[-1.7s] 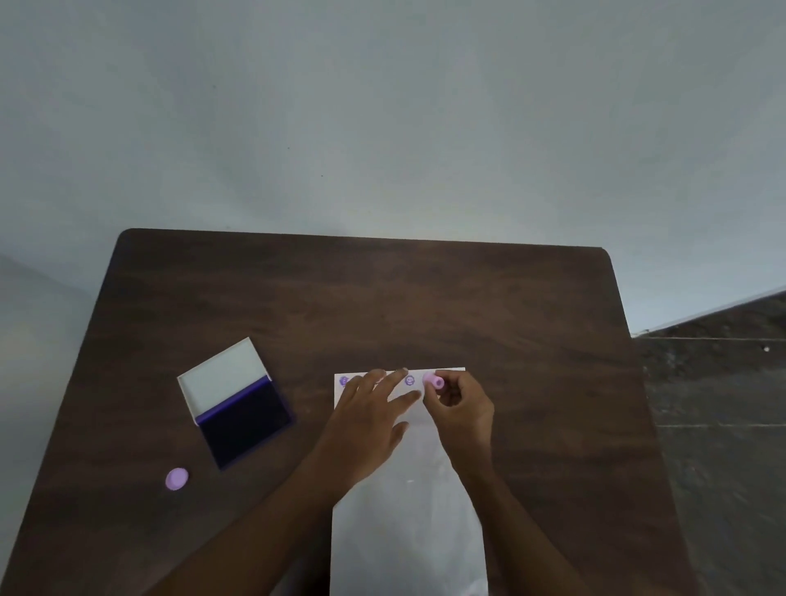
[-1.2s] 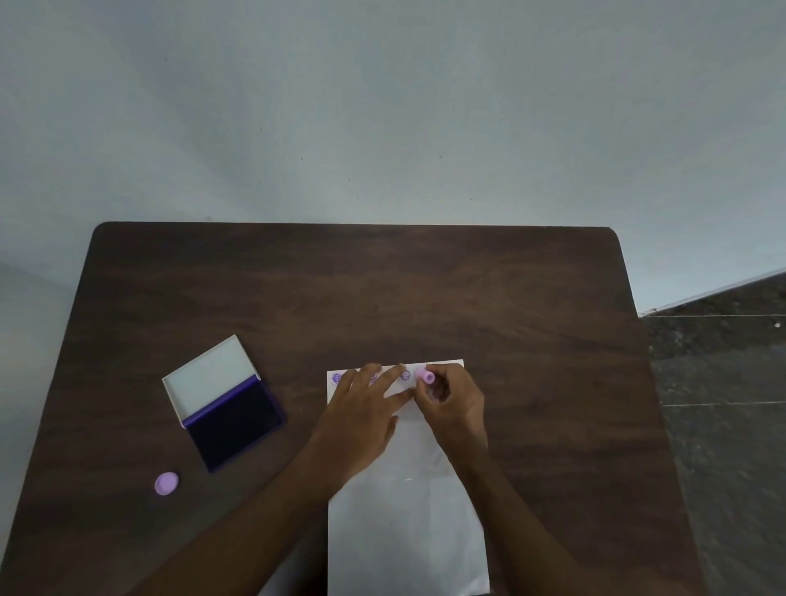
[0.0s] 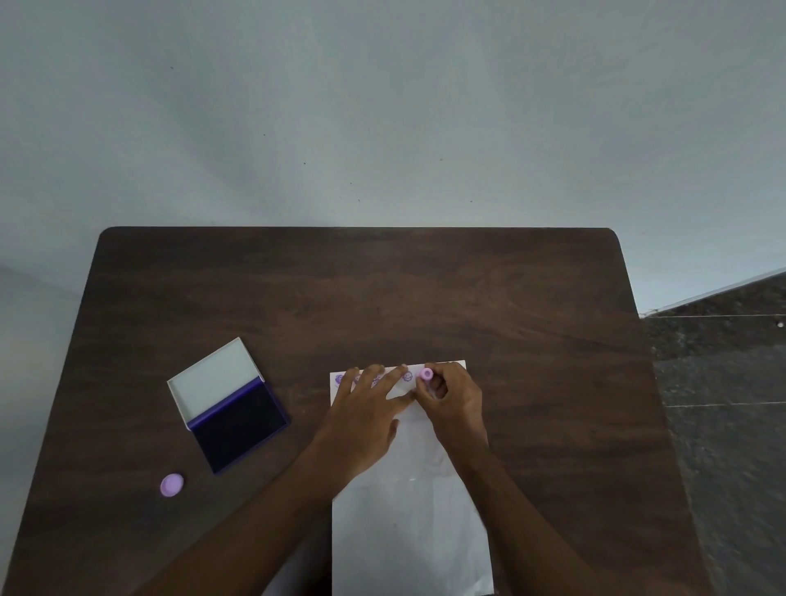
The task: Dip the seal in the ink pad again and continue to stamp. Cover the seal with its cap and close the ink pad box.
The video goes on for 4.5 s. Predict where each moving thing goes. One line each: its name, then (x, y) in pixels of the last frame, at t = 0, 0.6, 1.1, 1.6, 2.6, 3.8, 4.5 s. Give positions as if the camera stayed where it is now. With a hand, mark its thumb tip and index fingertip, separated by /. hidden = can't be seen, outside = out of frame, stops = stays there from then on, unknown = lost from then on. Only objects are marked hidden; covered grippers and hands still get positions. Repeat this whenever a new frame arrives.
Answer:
small pink seal stamp: (426, 375) (427, 373) (459, 379) (398, 385) (207, 447) (186, 462) (157, 486)
left hand: (403, 413)/(416, 379) (400, 410)/(416, 377) (405, 405)/(416, 385) (366, 415)/(367, 390) (182, 497)/(159, 476) (150, 491)/(165, 460) (168, 497)/(152, 480)
right hand: (419, 376)/(423, 374) (416, 368)/(420, 372) (456, 377)/(452, 386) (399, 381)/(392, 390) (214, 436)/(210, 447) (193, 453)/(193, 459) (163, 483)/(159, 477)

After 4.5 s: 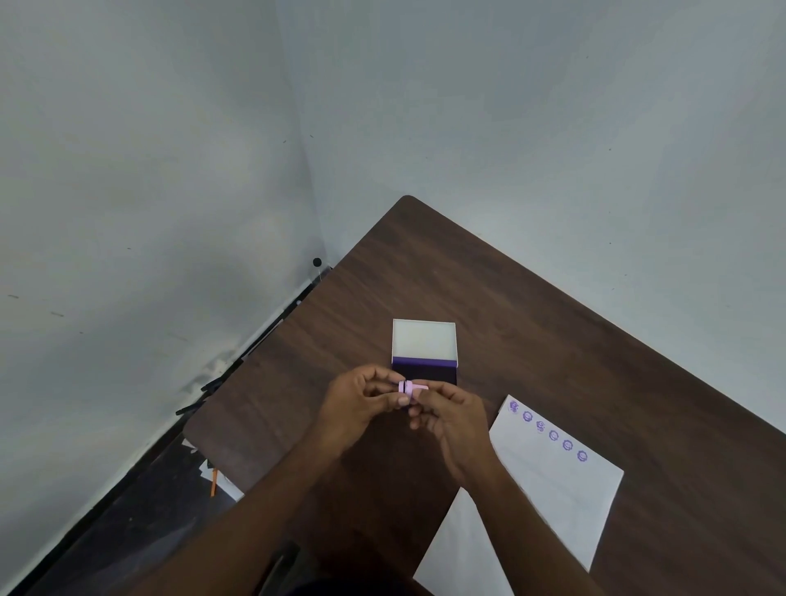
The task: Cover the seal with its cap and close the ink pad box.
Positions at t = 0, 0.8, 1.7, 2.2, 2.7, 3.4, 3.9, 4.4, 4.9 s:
small pink seal stamp: (416, 388) (426, 388) (514, 386) (508, 385) stops
round pink seal cap: (402, 387) (414, 387) (504, 386) (500, 385) hidden hidden hidden hidden hidden
purple ink pad box with white lid: (425, 360) (425, 360) (425, 360) (425, 360) (425, 360) (425, 360) (432, 365) (431, 387) (431, 387)
left hand: (406, 399)/(403, 381) (417, 400)/(412, 374) (493, 386)/(490, 374) (482, 385)/(477, 373) (456, 364)/(458, 358) (390, 347)/(386, 332) (392, 348)/(391, 327) (391, 388)/(390, 369) (389, 390)/(389, 369)
right hand: (415, 389)/(410, 383) (424, 390)/(423, 383) (515, 378)/(502, 395) (509, 379)/(502, 392) (501, 376)/(508, 360) (465, 357)/(460, 344) (476, 354)/(477, 337) (483, 398)/(477, 381) (481, 396)/(476, 380)

